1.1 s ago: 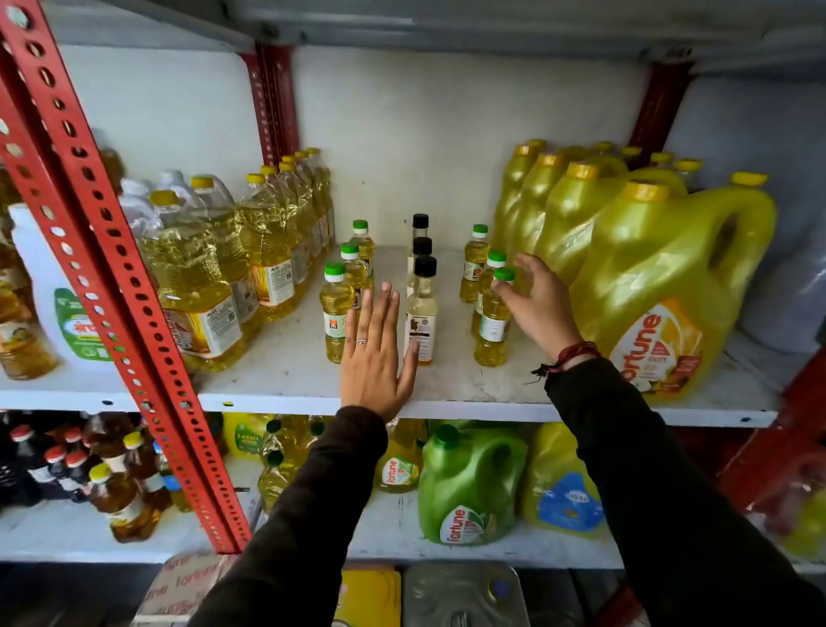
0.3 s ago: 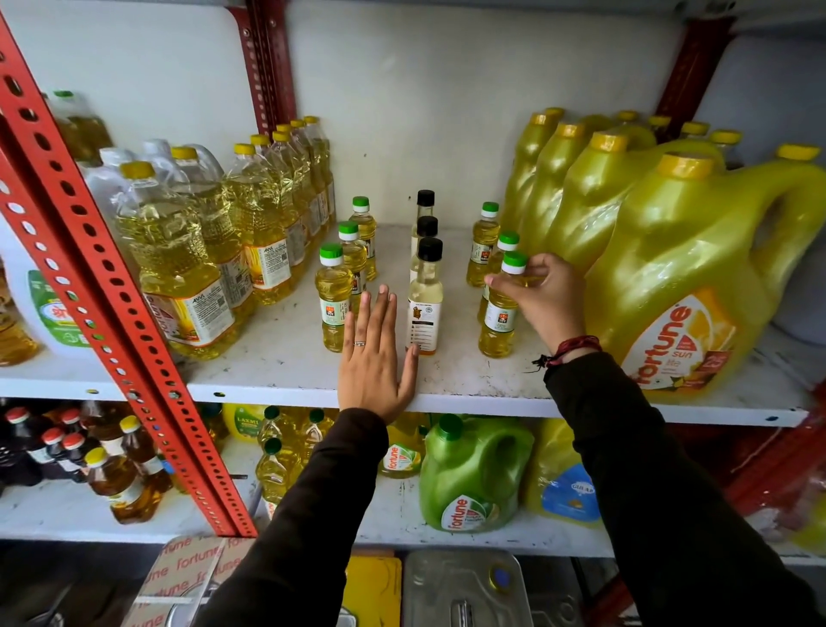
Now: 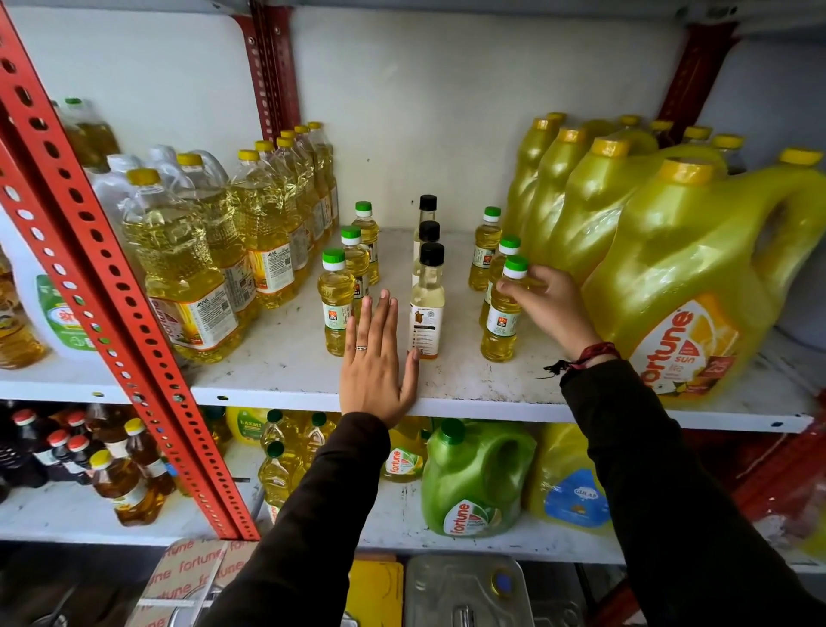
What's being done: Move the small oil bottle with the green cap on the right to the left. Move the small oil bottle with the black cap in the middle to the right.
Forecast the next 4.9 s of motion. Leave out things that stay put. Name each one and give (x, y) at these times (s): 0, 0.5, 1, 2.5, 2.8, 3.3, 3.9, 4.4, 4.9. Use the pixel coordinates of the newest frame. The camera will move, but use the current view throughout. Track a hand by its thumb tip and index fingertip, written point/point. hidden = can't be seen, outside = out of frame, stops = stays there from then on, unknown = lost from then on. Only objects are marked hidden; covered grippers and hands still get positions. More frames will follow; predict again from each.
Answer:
small oil bottle with green cap: (503, 313) (504, 313) (505, 315) (495, 348) stops
small oil bottle with black cap: (427, 308) (427, 308) (427, 308) (427, 308) (427, 308) (426, 306) (426, 311) (431, 337) (430, 340)
left hand: (412, 343)/(383, 296) (411, 343)/(383, 296) (411, 345)/(383, 298) (410, 343)/(383, 297) (400, 346)/(375, 300) (403, 348)/(375, 300) (393, 349)/(373, 299) stops
right hand: (493, 284)/(505, 272) (490, 282)/(517, 280) (498, 283)/(517, 278) (512, 258)/(560, 228) (418, 254)/(443, 217) (410, 274)/(431, 250) (415, 285)/(436, 289) (422, 307)/(445, 312) (417, 311)/(446, 309)

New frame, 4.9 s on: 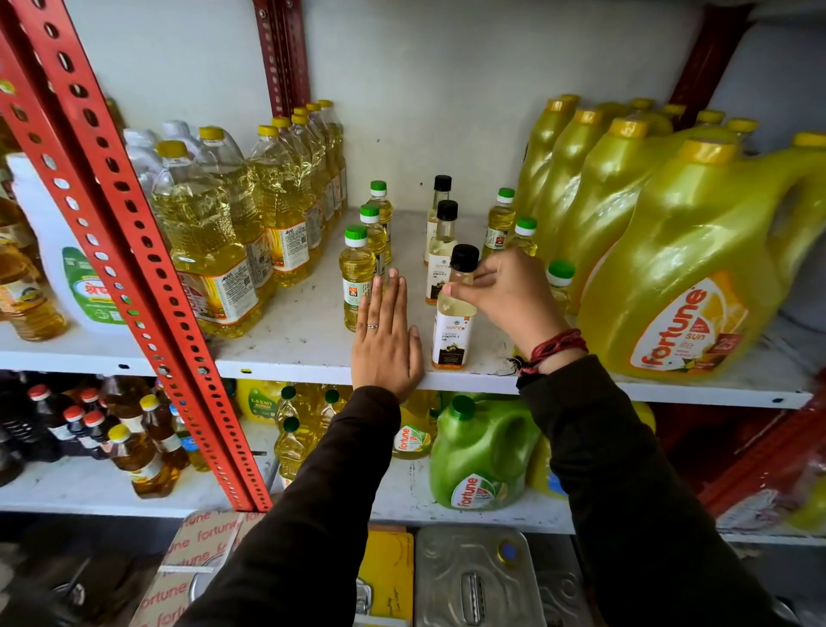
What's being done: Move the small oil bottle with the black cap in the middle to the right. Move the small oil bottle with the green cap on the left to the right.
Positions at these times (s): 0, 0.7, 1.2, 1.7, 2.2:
small oil bottle with black cap: (454, 314) (444, 295) stops
left hand: (413, 326)/(393, 279) (404, 328)/(385, 279) (315, 321)/(297, 276) stops
right hand: (441, 287)/(468, 285) (414, 205)/(464, 182) (330, 236)/(356, 212) (341, 254)/(358, 245) (336, 252)/(355, 250)

